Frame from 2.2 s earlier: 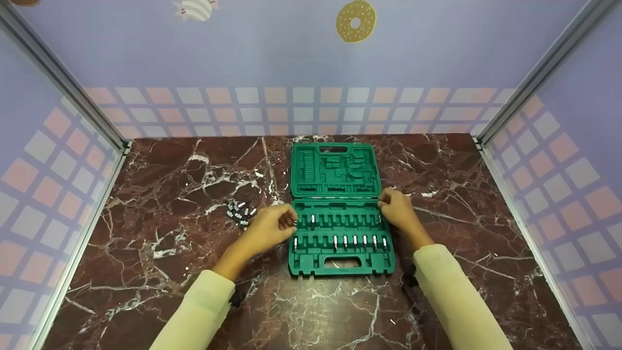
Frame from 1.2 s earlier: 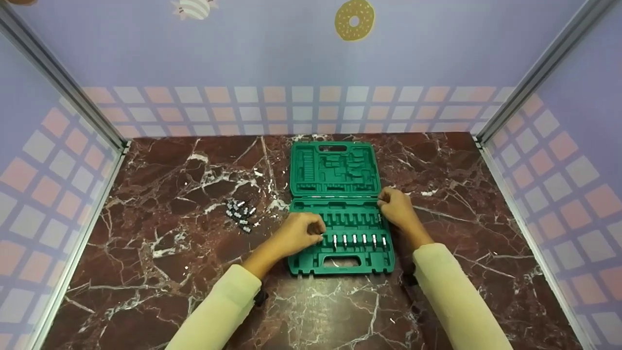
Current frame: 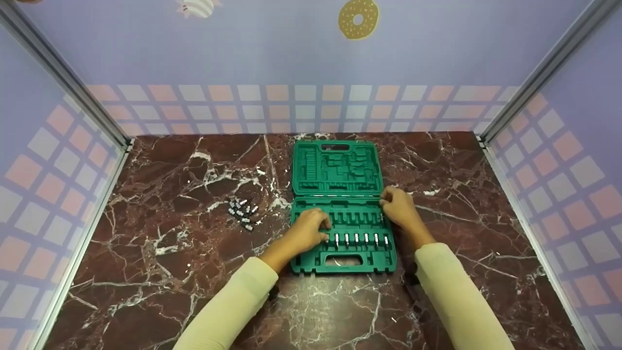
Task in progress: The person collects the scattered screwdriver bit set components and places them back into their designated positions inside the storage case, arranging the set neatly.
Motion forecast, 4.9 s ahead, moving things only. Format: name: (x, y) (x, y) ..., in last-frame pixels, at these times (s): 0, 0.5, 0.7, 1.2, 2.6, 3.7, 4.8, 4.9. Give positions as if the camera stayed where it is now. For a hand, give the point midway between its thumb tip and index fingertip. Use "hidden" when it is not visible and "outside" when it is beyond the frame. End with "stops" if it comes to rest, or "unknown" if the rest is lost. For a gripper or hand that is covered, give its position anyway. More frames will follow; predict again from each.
left hand: (327, 230) (327, 228) (328, 227) (326, 229) (260, 218) (247, 225) (253, 223) (255, 221)

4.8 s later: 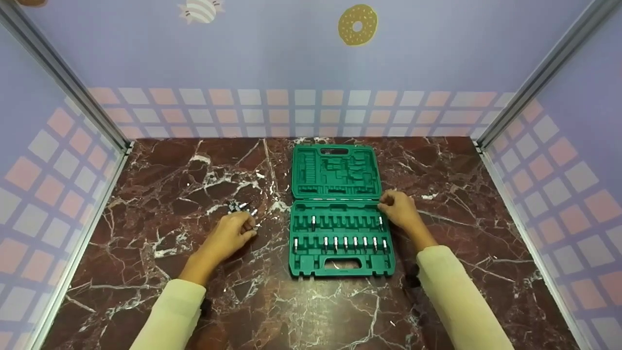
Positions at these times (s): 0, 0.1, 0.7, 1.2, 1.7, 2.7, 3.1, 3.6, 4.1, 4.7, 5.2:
chrome screwdriver bit socket: (255, 227) (256, 227) (266, 224) (286, 221) (303, 225) (315, 238) stops
left hand: (252, 226) (254, 225) (265, 221) (284, 219) (302, 224) (314, 237) (315, 237) (316, 233) stops

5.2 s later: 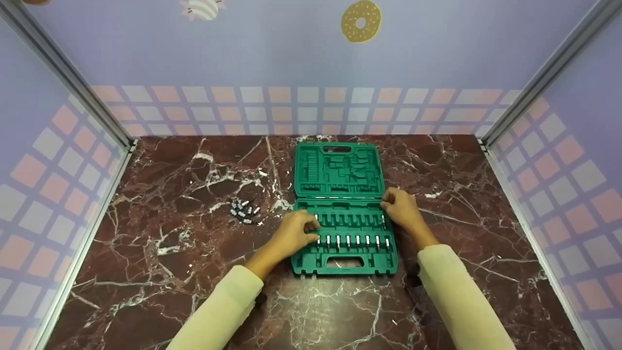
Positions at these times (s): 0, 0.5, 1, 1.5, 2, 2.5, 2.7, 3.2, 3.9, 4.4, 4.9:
left hand: (316, 229) (299, 219) (270, 214) (243, 208) (231, 206) (232, 207) (230, 207) (227, 209) (226, 210) (227, 209) (236, 209)

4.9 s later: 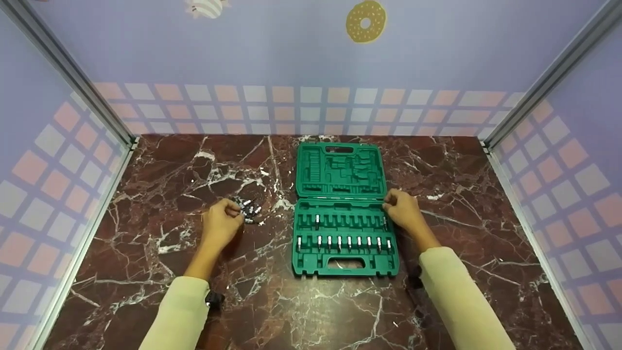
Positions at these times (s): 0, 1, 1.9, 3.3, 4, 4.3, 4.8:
chrome screwdriver bit socket: (240, 212) (281, 220) (310, 236) stops
left hand: (238, 208) (279, 218) (308, 234) (310, 231) (310, 230) (310, 230) (305, 227)

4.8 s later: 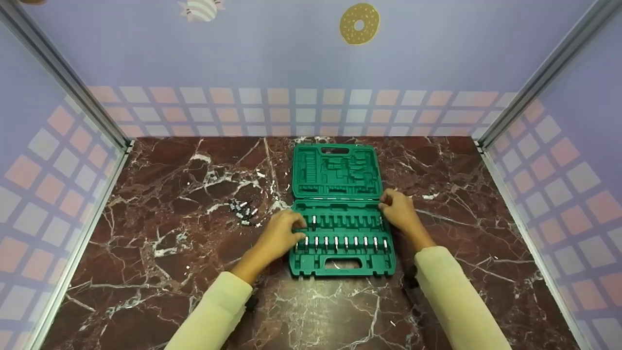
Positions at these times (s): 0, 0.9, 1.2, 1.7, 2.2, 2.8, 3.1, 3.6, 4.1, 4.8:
left hand: (302, 228) (267, 209) (251, 206) (234, 203) (232, 199) (230, 202) (228, 206) (228, 206) (229, 205) (241, 201)

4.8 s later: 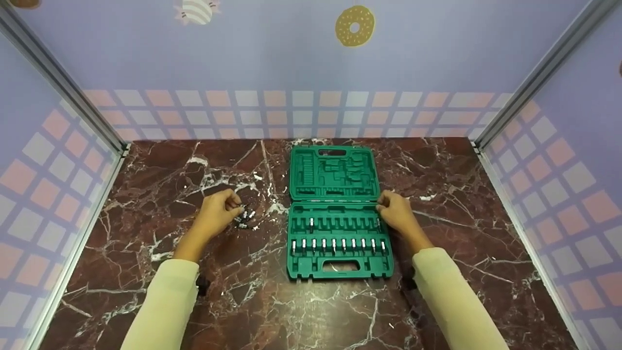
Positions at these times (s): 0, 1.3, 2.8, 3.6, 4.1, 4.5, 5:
chrome screwdriver bit socket: (240, 205) (297, 205) (362, 214) (371, 217) stops
left hand: (238, 204) (297, 203) (360, 212) (369, 213) stops

